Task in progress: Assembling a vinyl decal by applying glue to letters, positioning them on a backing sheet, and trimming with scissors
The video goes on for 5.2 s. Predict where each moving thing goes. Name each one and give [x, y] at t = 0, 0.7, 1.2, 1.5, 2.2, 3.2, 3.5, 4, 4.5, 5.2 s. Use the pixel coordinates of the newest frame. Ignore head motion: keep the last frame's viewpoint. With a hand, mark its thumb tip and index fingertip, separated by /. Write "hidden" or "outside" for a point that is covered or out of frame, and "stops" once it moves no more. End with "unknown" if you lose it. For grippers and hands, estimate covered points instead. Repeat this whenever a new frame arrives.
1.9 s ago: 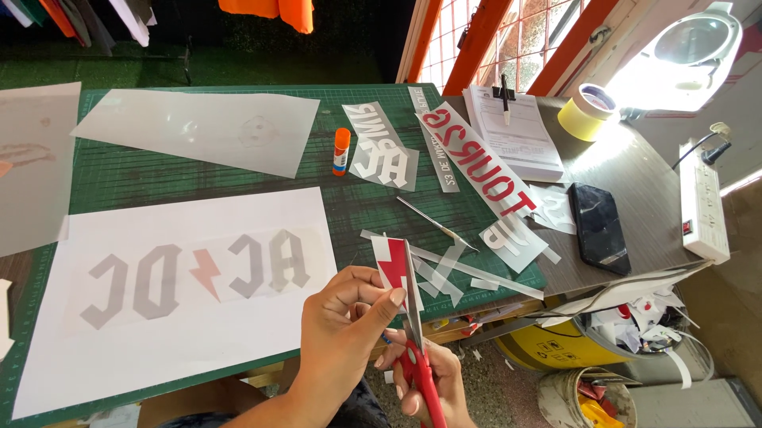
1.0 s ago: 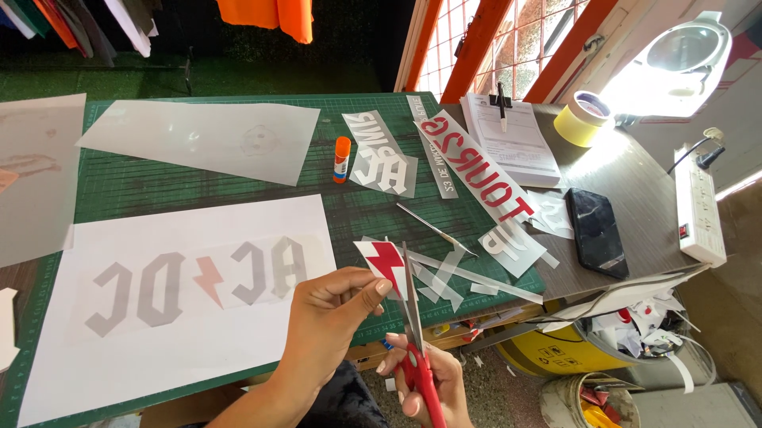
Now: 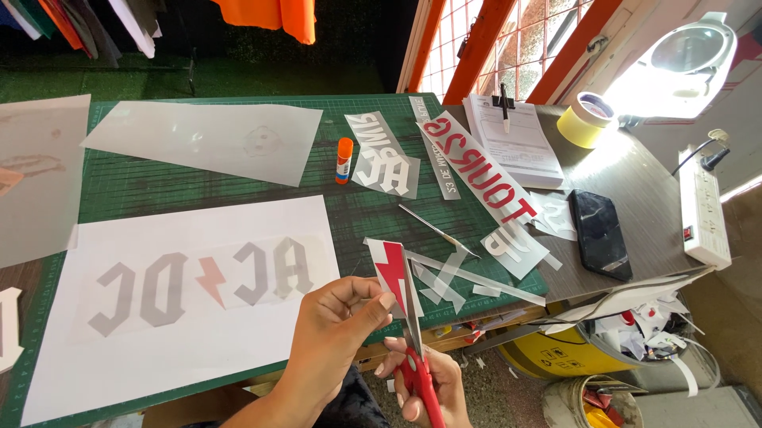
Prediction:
red lightning bolt decal: [393, 272] [392, 272] [392, 272] [391, 271] [396, 283] [399, 297] [398, 298] [399, 297] [397, 304] [406, 308]
left hand: [390, 296]/[388, 302] [390, 297]/[390, 303] [389, 295]/[387, 302] [387, 294]/[388, 302] [387, 282]/[382, 295] [391, 299]/[393, 306] [391, 299]/[392, 306] [390, 289]/[383, 292] [389, 313]/[397, 320] [409, 304]/[407, 325]
right hand: [410, 398]/[387, 340] [408, 396]/[389, 341] [408, 399]/[387, 341] [401, 395]/[387, 344] [402, 398]/[386, 346] [420, 391]/[389, 345] [413, 387]/[387, 346] [408, 388]/[388, 346] [413, 392]/[388, 343] [418, 380]/[387, 335]

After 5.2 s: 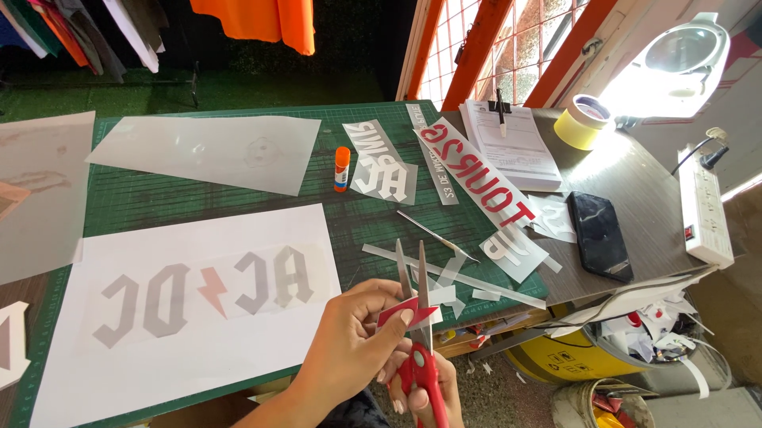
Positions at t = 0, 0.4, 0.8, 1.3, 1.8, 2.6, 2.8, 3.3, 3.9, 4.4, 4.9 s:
red-handled scissors: [423, 351] [425, 340] [428, 327] [430, 318] [459, 315] [463, 315] [475, 301] [442, 286] [405, 273] [373, 264] [373, 264]
red lightning bolt decal: [407, 314] [410, 307] [412, 299] [414, 294] [415, 287] [412, 347] [410, 347] [349, 326] [195, 363] [74, 424] hidden
left hand: [409, 309]/[408, 331] [409, 304]/[424, 308] [411, 298]/[428, 302] [416, 294]/[428, 299] [406, 289]/[417, 295] [401, 345]/[401, 344] [395, 346]/[396, 347] [340, 322]/[357, 320] [172, 363]/[206, 351] [39, 386]/[71, 390] [55, 339]/[88, 342]
right hand: [421, 386]/[390, 341] [412, 375]/[387, 344] [411, 365]/[391, 334] [414, 361]/[392, 337] [424, 340]/[421, 320] [429, 324]/[437, 310] [441, 310]/[444, 293] [464, 312]/[461, 280] [455, 275]/[452, 263] [379, 183]/[419, 145] [416, 182]/[422, 165]

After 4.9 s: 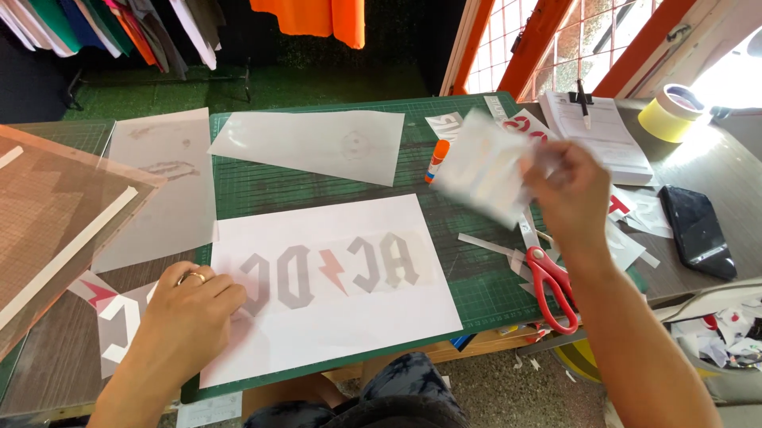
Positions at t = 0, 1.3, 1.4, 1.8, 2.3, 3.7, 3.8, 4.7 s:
white AC letters decal: [486, 169] [379, 321] [376, 336] [286, 277] [276, 284] stops
glue stick: [435, 168] [435, 168] [435, 168] [436, 166] [436, 162] [381, 332] [376, 332] [413, 221]
orange glue stick cap: [442, 149] [442, 149] [442, 149] [442, 148] [443, 145] [332, 336] [333, 347] hidden
left hand: [201, 304]/[225, 309] [369, 367]/[372, 347] [361, 370]/[363, 357] [257, 317]/[277, 308] [252, 323]/[276, 311] [388, 350]/[338, 336] [389, 350]/[338, 347] [309, 325]/[344, 302]
right hand: [520, 172]/[525, 156] [423, 224]/[429, 201] [436, 185]/[451, 157] [430, 164]/[458, 136] [426, 158]/[432, 152] [380, 364]/[375, 328] [377, 373]/[377, 333] [416, 228]/[409, 203]

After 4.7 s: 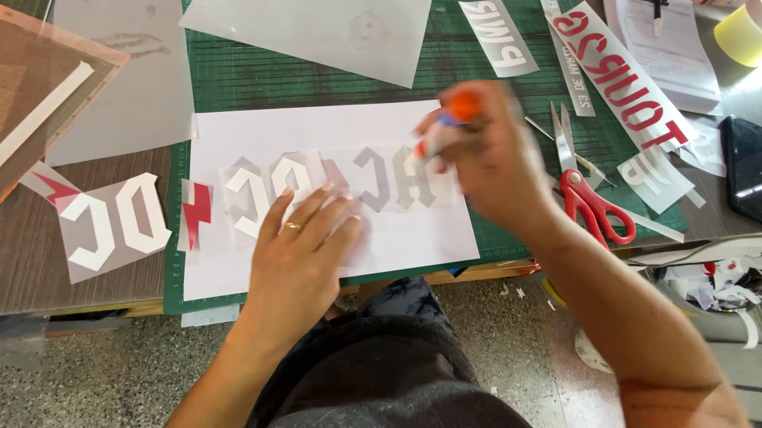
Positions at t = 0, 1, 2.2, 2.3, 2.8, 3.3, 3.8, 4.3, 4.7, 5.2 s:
glue stick: [443, 128] [370, 183] [390, 189] [395, 189] [414, 179] [425, 187] [426, 156] [439, 121] [410, 173] [394, 174]
left hand: [311, 244]/[352, 222] [324, 251]/[352, 218] [323, 243]/[354, 219] [323, 243]/[354, 218] [336, 248]/[364, 216] [372, 244]/[402, 202] [370, 250]/[401, 205] [364, 247]/[400, 206] [374, 249]/[399, 205] [372, 246]/[399, 205]
right hand: [447, 138]/[443, 103] [370, 195]/[355, 174] [403, 197]/[374, 190] [403, 197]/[379, 193] [412, 189]/[399, 169] [421, 197]/[414, 179] [422, 165]/[420, 153] [432, 130]/[430, 89] [405, 178]/[397, 161] [392, 181]/[379, 162]

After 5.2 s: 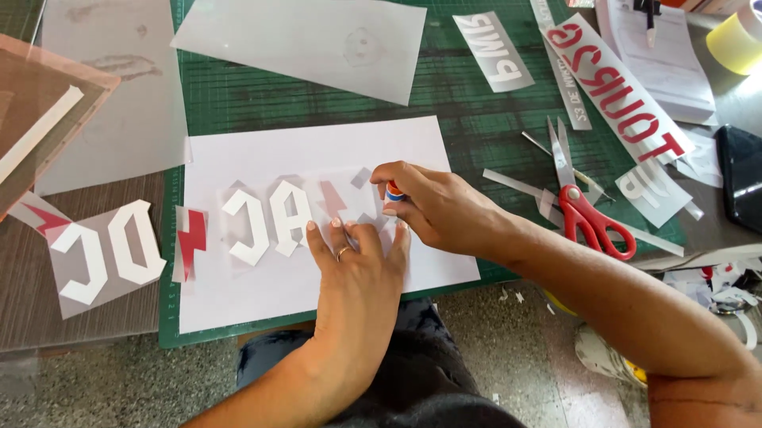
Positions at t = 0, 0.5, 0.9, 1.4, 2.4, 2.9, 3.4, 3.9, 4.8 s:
white AC letters decal: [268, 221] [268, 221] [268, 221] [268, 221] [268, 221] [268, 221] [268, 221] [276, 225] [415, 181]
glue stick: [394, 195] [375, 190] [374, 172] [385, 144] [456, 75] [503, 181] [527, 209] [534, 200] [534, 200]
left hand: [373, 266]/[399, 223] [370, 261]/[394, 219] [373, 262]/[404, 224] [371, 265]/[400, 223] [366, 264]/[400, 221] [332, 253]/[357, 196] [328, 284]/[335, 270] [263, 256]/[232, 200] [279, 237]/[298, 196]
right hand: [393, 202]/[379, 183] [373, 200]/[360, 179] [368, 179]/[355, 157] [382, 152]/[367, 136] [451, 75]/[458, 52] [503, 206]/[499, 172] [501, 222]/[512, 205] [514, 223]/[567, 207] [451, 202]/[462, 177]

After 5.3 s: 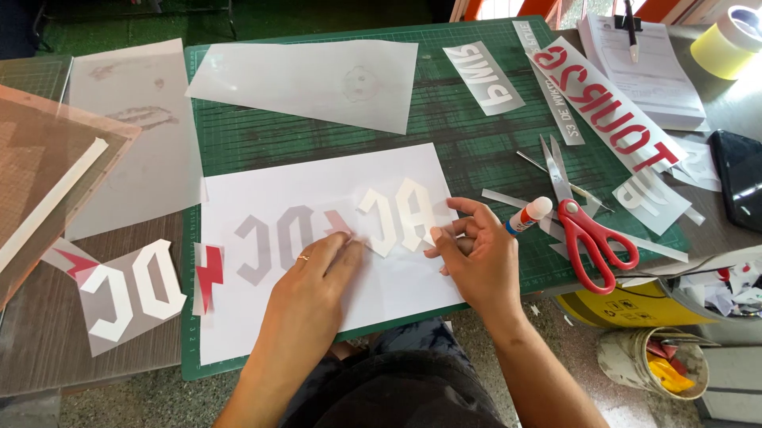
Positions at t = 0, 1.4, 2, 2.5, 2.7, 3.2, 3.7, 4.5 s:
red lightning bolt decal: [210, 277] [210, 277] [210, 277] [210, 277] [210, 277] [208, 275] [281, 322] [344, 306]
glue stick: [529, 215] [529, 215] [529, 215] [529, 215] [529, 215] [529, 215] [514, 223] [488, 237]
left hand: [328, 351]/[356, 244] [340, 354]/[365, 255] [334, 325]/[363, 263] [186, 338]/[161, 301] [202, 331]/[183, 296] [202, 321]/[211, 298] [242, 328]/[258, 320] [306, 342]/[327, 331]
right hand: [435, 231]/[445, 207] [431, 238]/[431, 217] [354, 260]/[349, 198] [368, 217]/[392, 159] [366, 219]/[391, 163] [338, 207]/[355, 157] [486, 211]/[485, 154] [468, 258]/[498, 213]

